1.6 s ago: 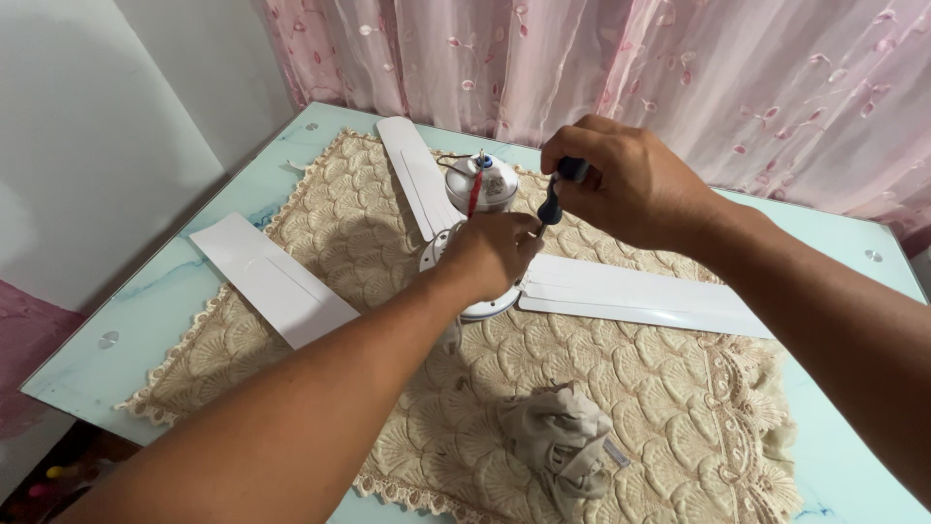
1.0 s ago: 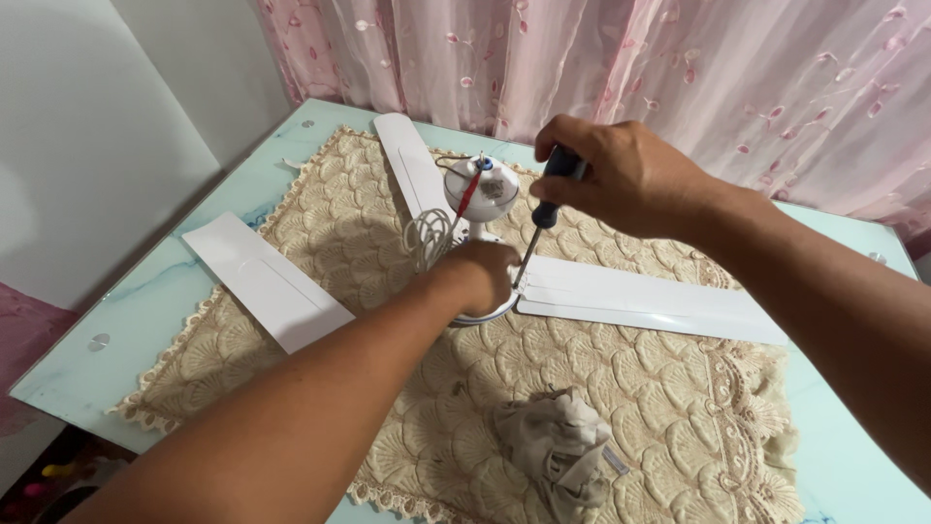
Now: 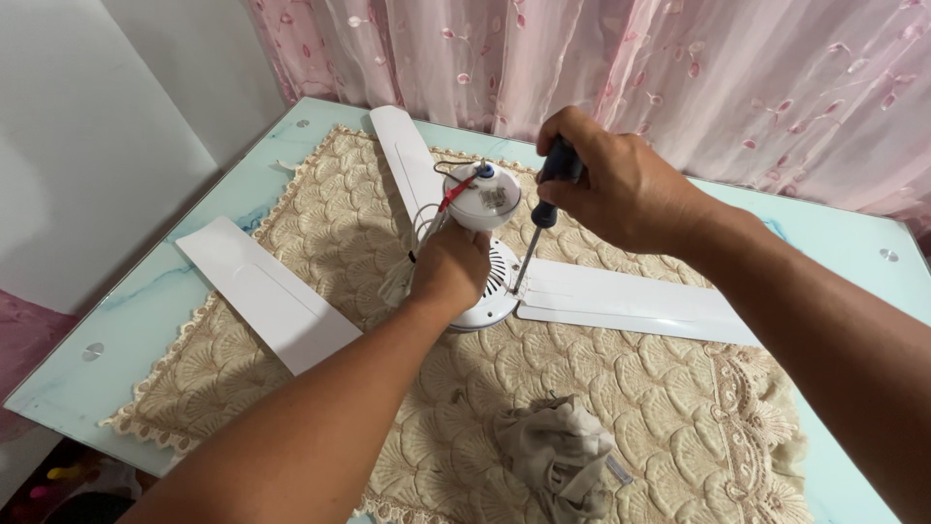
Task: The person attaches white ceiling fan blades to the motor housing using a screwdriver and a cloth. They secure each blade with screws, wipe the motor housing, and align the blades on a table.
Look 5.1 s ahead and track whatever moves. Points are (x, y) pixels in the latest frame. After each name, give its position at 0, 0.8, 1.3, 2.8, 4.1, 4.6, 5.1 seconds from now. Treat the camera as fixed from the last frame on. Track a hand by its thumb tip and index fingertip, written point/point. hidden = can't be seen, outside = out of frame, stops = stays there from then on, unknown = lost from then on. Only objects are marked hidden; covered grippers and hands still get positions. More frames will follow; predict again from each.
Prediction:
large blue-handled screwdriver: (543, 218) (548, 223) (546, 225) (554, 239) (581, 405) stops
crumpled grey cloth: (560, 454) (560, 454) (560, 454) (560, 454) (555, 416) (540, 318) (571, 300)
left hand: (485, 229)/(475, 233) (482, 227)/(471, 235) (486, 229)/(472, 235) (518, 273)/(506, 253) (530, 353)/(519, 355) (511, 282)/(500, 280) (557, 301)/(552, 297)
right hand: (545, 182)/(552, 148) (563, 165)/(559, 167) (543, 142)/(571, 167) (540, 190)/(544, 191) (585, 337)/(592, 324) (547, 281)/(551, 263) (588, 259)/(559, 270)

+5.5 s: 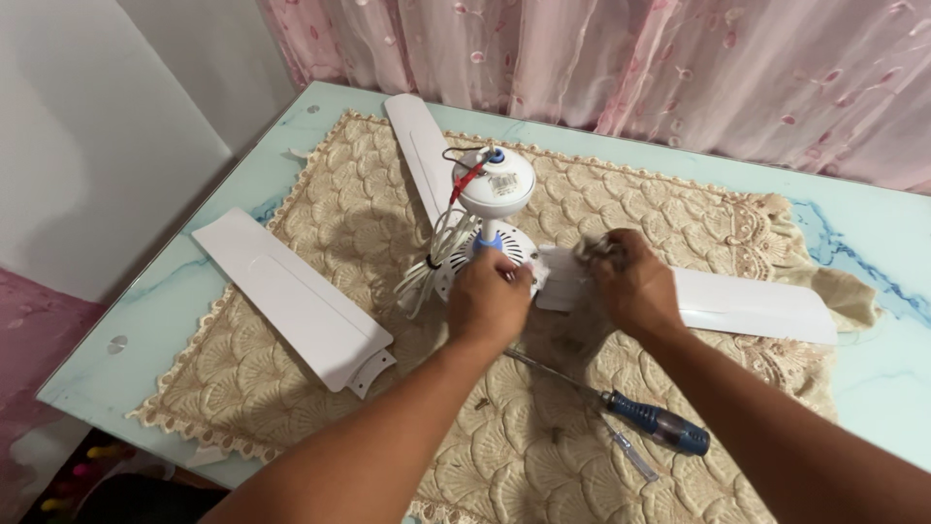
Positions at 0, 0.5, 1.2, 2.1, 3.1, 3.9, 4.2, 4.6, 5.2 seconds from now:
crumpled grey cloth: (589, 277) (528, 262) (547, 278) (527, 275) (555, 280) (536, 260) (538, 244) (536, 278) (535, 258)
left hand: (529, 271)/(509, 268) (495, 250)/(472, 231) stops
right hand: (600, 255)/(607, 233) (539, 298)/(521, 253) (552, 307)/(548, 270) (547, 307)/(527, 263) (557, 327)/(562, 278) (537, 304)/(537, 263) (547, 284)/(535, 245) (548, 299)/(540, 293) (538, 305)/(539, 254)

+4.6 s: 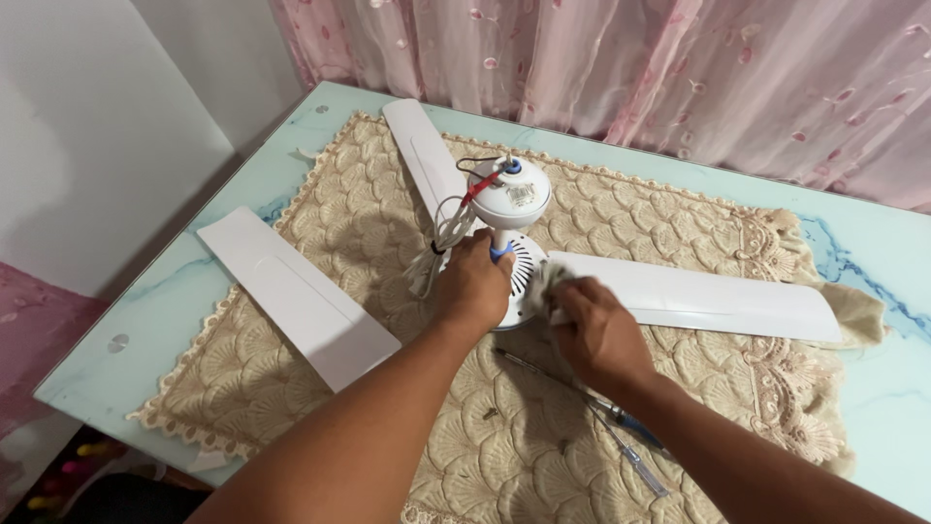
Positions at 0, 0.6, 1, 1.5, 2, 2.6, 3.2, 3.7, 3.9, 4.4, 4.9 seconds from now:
crumpled grey cloth: (548, 288) (548, 267) (579, 294) (559, 288) (565, 296) (550, 347) (555, 329) (583, 306) (586, 307) (585, 305) (594, 306)
white ceiling fan with two blades: (502, 266) (503, 271) (506, 268) (503, 269) (504, 268) (508, 274) (516, 262) (528, 244) (533, 245) (541, 248) (540, 245)
left hand: (510, 257)/(488, 237) (512, 258)/(488, 234) (513, 255)/(491, 231) (512, 255)/(490, 232) (512, 256)/(493, 235) (513, 258)/(500, 244) (522, 229)/(509, 222) (538, 208)/(520, 201) (545, 213)/(528, 209) (554, 217)/(542, 214) (547, 234)/(537, 218)
right hand: (559, 309)/(550, 303) (547, 315)/(550, 263) (597, 318)/(600, 307) (559, 315)/(564, 302) (576, 308)/(581, 272) (547, 331)/(549, 331) (570, 311)/(559, 303) (591, 266)/(586, 252) (593, 266)/(583, 254) (599, 273)/(587, 260) (617, 281)/(609, 267)

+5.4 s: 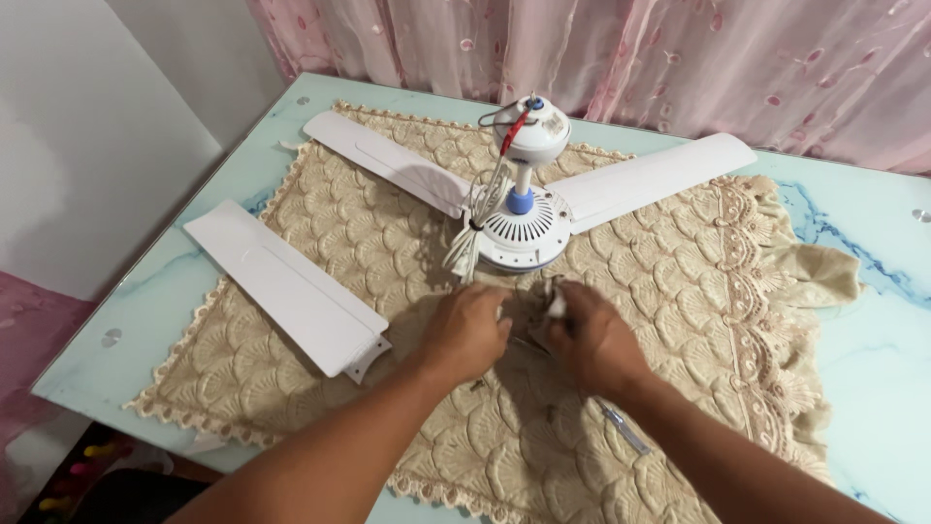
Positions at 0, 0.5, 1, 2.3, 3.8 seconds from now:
crumpled grey cloth: (548, 310) (557, 353) (592, 348) (478, 353) (633, 375)
small metal screw: (477, 384) (475, 395) (472, 405) hidden hidden
left hand: (508, 322)/(505, 296) (483, 376)/(492, 334) (480, 403)/(472, 369) (449, 334)/(454, 331) (484, 387)/(487, 389)
right hand: (554, 320)/(553, 290) (571, 378)/(566, 345) (593, 369)/(609, 342) (479, 328)/(468, 323) (641, 389)/(665, 373)

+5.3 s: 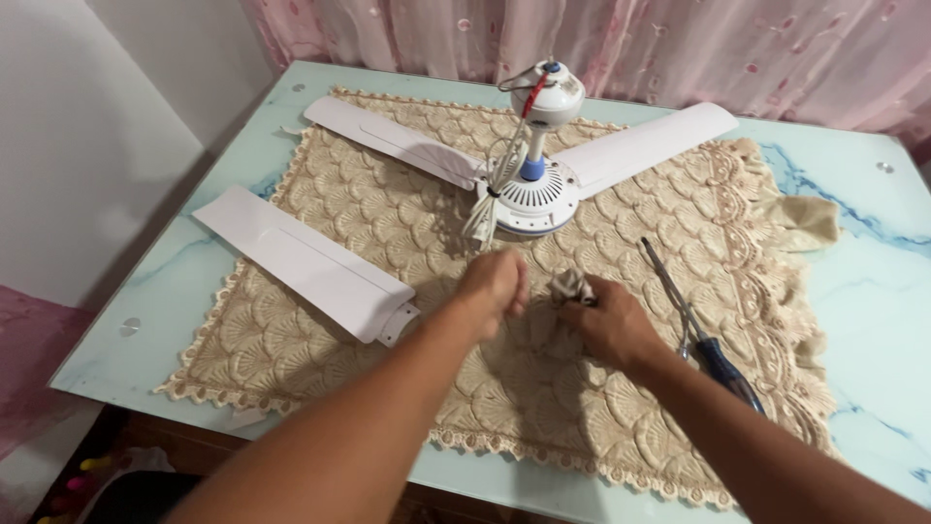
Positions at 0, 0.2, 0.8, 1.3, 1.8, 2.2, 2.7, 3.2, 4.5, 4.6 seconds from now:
crumpled grey cloth: (567, 303) (570, 298) (548, 284) (545, 278) (563, 284) (569, 298) (560, 299) (525, 319) (541, 323) (541, 323)
white ceiling fan with two blades: (531, 191) (531, 191) (529, 190) (529, 192) (557, 204) (565, 212) (554, 207) (554, 207) (552, 230) (553, 228)
left hand: (515, 261)/(525, 279) (508, 184)/(497, 200) (553, 143)/(535, 145) (560, 132)/(536, 156) (571, 161)/(549, 155) (568, 191)/(548, 181) (488, 266)/(494, 265) (490, 285)/(486, 292) (441, 293)/(435, 298) (438, 297)/(434, 300)
right hand: (563, 305)/(567, 308) (565, 267)/(564, 271) (552, 245)/(563, 209) (561, 242)/(565, 219) (588, 249)/(588, 235) (596, 261)/(601, 237) (559, 282)/(569, 268) (559, 258)/(554, 263) (573, 267)/(579, 245) (572, 267)/(579, 247)

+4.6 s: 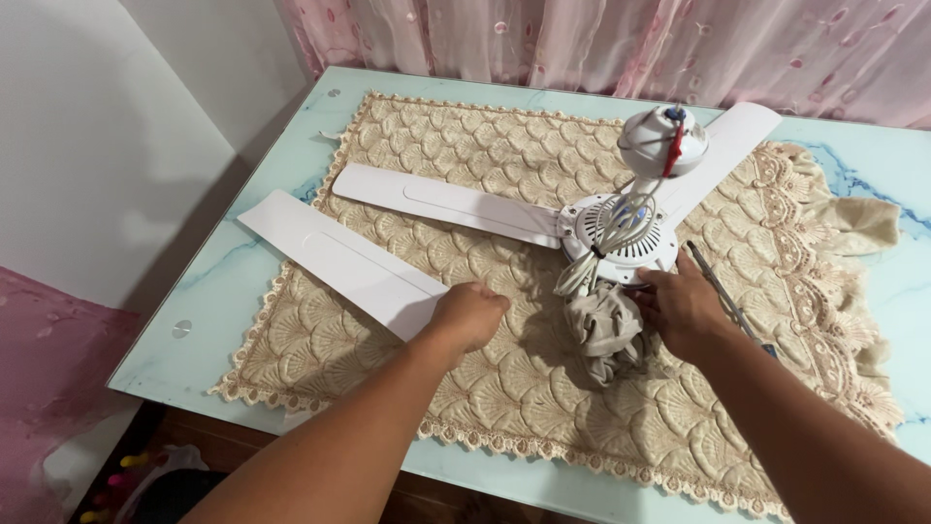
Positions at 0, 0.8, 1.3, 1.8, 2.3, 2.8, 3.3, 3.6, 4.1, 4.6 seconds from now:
crumpled grey cloth: (607, 329) (559, 305) (574, 284) (546, 327) (568, 335) stops
single white fan blade: (352, 269) (352, 269) (352, 269) (352, 269) (338, 262) (341, 261) (320, 204) (346, 98) (503, 52) (764, 96)
left hand: (505, 305)/(497, 307) (547, 289)/(560, 293) (520, 294)/(534, 286) (497, 271)/(505, 261) (462, 333)/(432, 274) (418, 302)/(411, 275) (411, 260)/(421, 236) (463, 220)/(479, 199) (584, 200)/(476, 120) (672, 270)/(631, 164)
right hand: (641, 274)/(645, 253) (568, 324)/(573, 290) (580, 291)/(586, 264) (549, 354)/(561, 300) (504, 348)/(499, 310) (473, 340)/(469, 285) (428, 303)/(454, 242) (488, 271)/(514, 196) (545, 242)/(570, 206) (572, 307)/(595, 288)

